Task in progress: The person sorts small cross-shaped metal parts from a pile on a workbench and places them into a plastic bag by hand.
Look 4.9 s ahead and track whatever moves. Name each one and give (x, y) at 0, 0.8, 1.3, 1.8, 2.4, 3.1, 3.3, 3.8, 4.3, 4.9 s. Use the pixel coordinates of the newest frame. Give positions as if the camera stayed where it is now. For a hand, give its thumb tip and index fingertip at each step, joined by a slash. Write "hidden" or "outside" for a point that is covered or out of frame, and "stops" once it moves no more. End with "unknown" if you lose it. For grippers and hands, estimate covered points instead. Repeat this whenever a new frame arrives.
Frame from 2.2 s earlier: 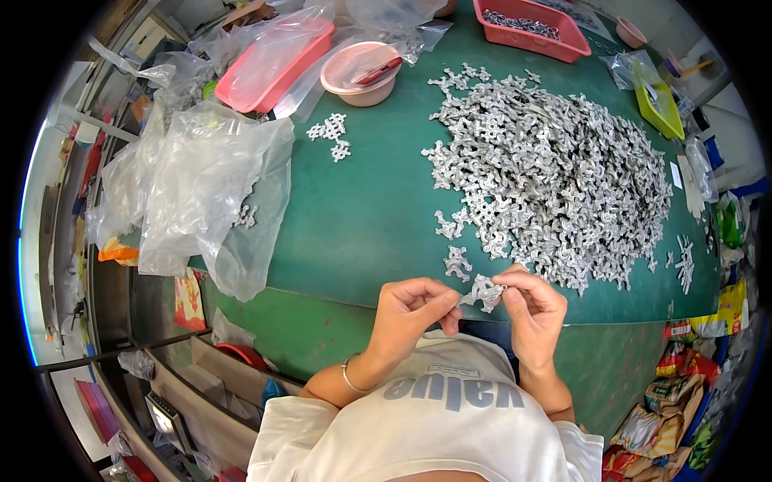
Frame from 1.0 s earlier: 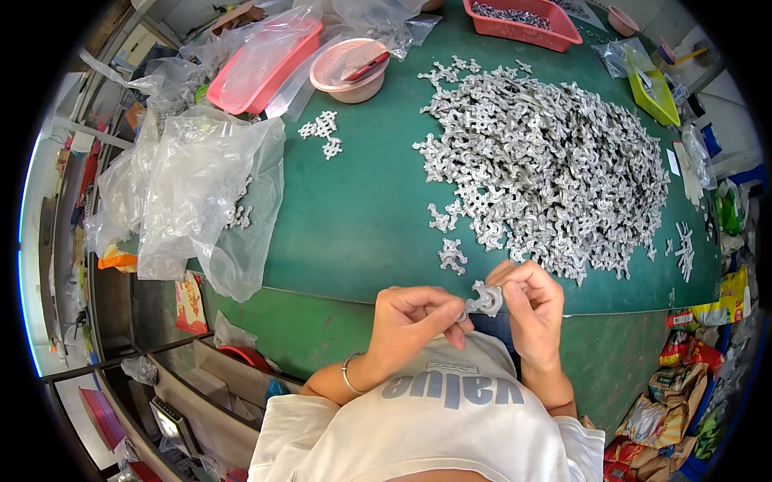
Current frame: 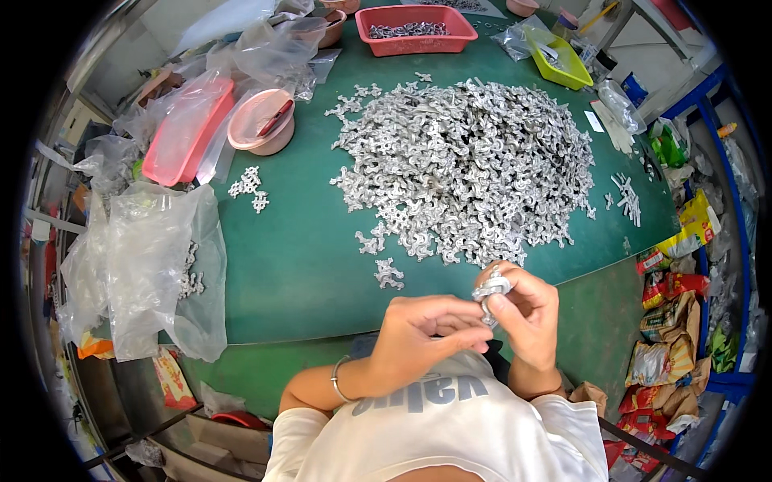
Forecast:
small cross-shaped metal part: (491, 293) (479, 306) (481, 309) (480, 308) (479, 306) (374, 266) hidden hidden hidden hidden
small cross-shaped metal part: (369, 242) (369, 242) (369, 242) (369, 242) (369, 242) (369, 242) (369, 242) (370, 240) (389, 289) (402, 305)
left hand: (474, 332)/(478, 311) (461, 325)/(473, 280) (466, 330)/(474, 282) (464, 327)/(474, 281) (465, 327)/(473, 280) (351, 275)/(348, 252) (208, 274)/(198, 272) (347, 275)/(340, 254) (375, 298)/(374, 277) (391, 323)/(387, 297)
right hand: (489, 298)/(481, 297) (493, 335)/(482, 325) (497, 333)/(483, 330) (498, 335)/(481, 334) (502, 330)/(480, 332) (441, 296)/(435, 291) (420, 275)/(420, 267) (380, 251)/(380, 241) (416, 278)/(403, 286) (431, 288)/(416, 302)

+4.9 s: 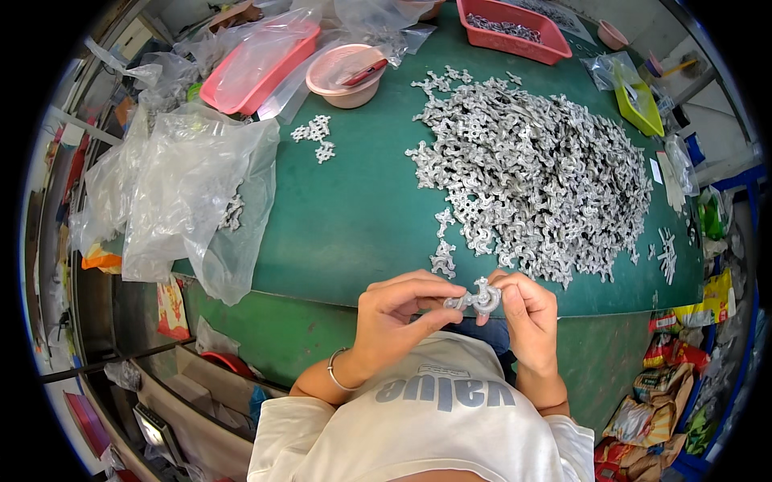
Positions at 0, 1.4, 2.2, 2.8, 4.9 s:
small cross-shaped metal part: (478, 298) (495, 309) (484, 305) (488, 308) (517, 328)
left hand: (453, 313)/(460, 286) (471, 329)/(476, 325) (478, 338)/(474, 334) (481, 346)/(480, 344) (484, 321)/(491, 305)
right hand: (503, 287)/(483, 297) (505, 291)/(503, 301) (503, 300)/(489, 313) (506, 295)/(498, 321) (508, 337)/(521, 318)

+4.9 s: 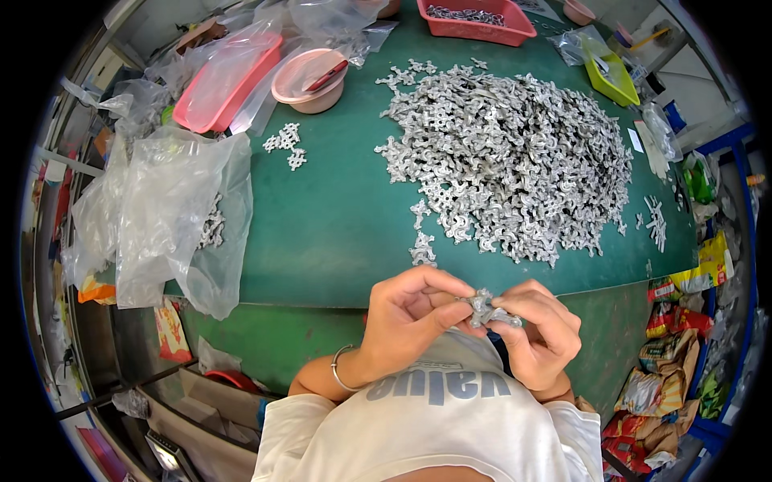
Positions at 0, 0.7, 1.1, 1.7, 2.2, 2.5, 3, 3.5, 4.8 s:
small cross-shaped metal part: (490, 311) (491, 309) (517, 309) (548, 331) (553, 337) (555, 345) (551, 346) (547, 337) (531, 331)
left hand: (461, 308)/(467, 290) (468, 300)/(479, 285) (509, 313)/(517, 288) (539, 323)/(548, 319) (543, 335)/(551, 325) (543, 343)/(546, 334) (536, 338)/(540, 334) (531, 329)/(537, 327) (524, 309)/(530, 317)
right hand: (488, 322)/(499, 300) (488, 320)/(503, 301) (511, 321)/(525, 310) (541, 339)/(556, 331) (548, 344)/(559, 333) (554, 345)/(558, 333) (548, 348)/(555, 335) (554, 337)/(550, 328) (519, 341)/(540, 331)

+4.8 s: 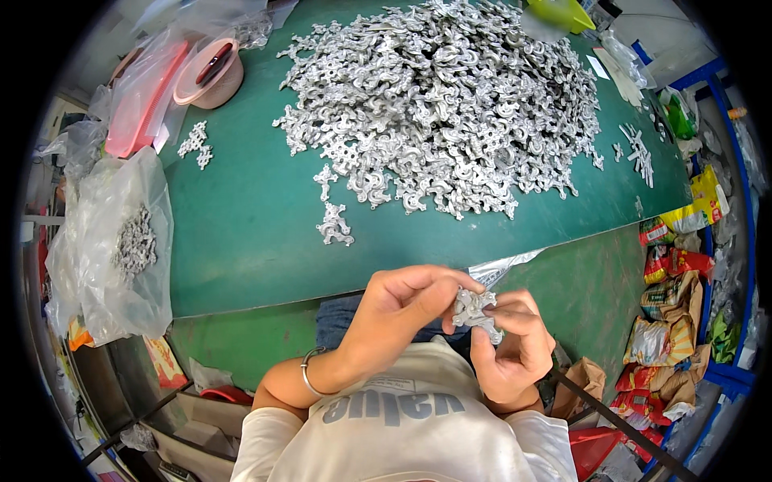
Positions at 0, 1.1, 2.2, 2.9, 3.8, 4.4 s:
small cross-shaped metal part: (475, 312) (362, 207) (326, 147) (319, 161) (297, 175) (294, 176)
left hand: (453, 284)/(470, 293) (315, 170)/(367, 171) (295, 161)/(306, 146) (292, 164)/(311, 164) (275, 146)/(298, 166) (271, 146)/(300, 167)
right hand: (464, 326)/(489, 311) (406, 246)/(406, 246) (357, 131)/(355, 136) (332, 148)/(337, 143) (318, 199)/(321, 186) (307, 212)/(310, 190)

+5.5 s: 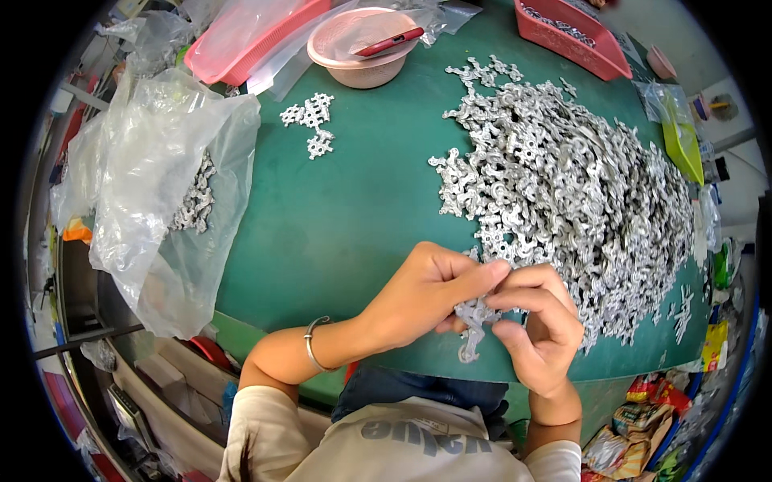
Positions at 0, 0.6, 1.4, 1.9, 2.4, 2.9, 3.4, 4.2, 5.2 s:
small cross-shaped metal part: (473, 323) (522, 390) (529, 446) (525, 440) (517, 427) (509, 406) hidden hidden hidden
small cross-shaped metal part: (460, 320) (460, 320) (460, 320) (460, 320) (460, 320) (460, 320) (460, 320) (476, 359) (484, 397)
left hand: (501, 264)/(488, 312) (516, 404)/(542, 364) (515, 473)/(560, 414) (500, 459)/(553, 413) (486, 445)/(555, 413) (491, 433)/(540, 389) (207, 225)/(184, 216) (459, 371)/(475, 337) (462, 403)/(481, 366)
right hand: (490, 325)/(503, 295) (522, 394)/(550, 383) (523, 447)/(558, 436) (524, 451)/(558, 435) (544, 413)/(546, 401) (542, 398)/(535, 385) (469, 342)/(487, 312) (469, 372)/(481, 333) (470, 412)/(497, 368)

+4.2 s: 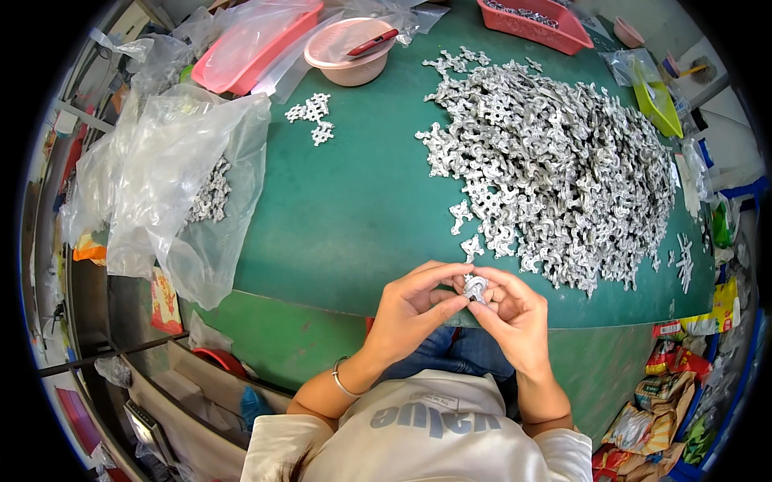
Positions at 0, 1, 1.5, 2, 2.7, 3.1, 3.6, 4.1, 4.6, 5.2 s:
small cross-shaped metal part: (475, 288) (487, 314) (489, 313) (491, 321) (487, 321) (493, 314) (492, 313) (483, 307) hidden hidden
small cross-shaped metal part: (472, 248) (472, 248) (472, 248) (472, 248) (472, 248) (472, 248) (472, 248) (472, 248) (472, 248) (469, 292)
left hand: (462, 304)/(471, 268) (466, 323)/(478, 281) (471, 324)/(480, 281) (479, 317)/(492, 290) (479, 318)/(487, 299) (476, 309)/(494, 288) (474, 308)/(492, 286) (468, 314)/(478, 286) (211, 221)/(196, 213) (448, 304)/(457, 279)
right hand: (472, 307)/(477, 268) (478, 342)/(495, 290) (478, 342)/(497, 292) (477, 342)/(500, 303) (474, 344)/(497, 304) (481, 346)/(505, 293) (480, 342)/(500, 291) (481, 322)/(492, 303) (467, 271)/(482, 250) (497, 289)/(487, 287)

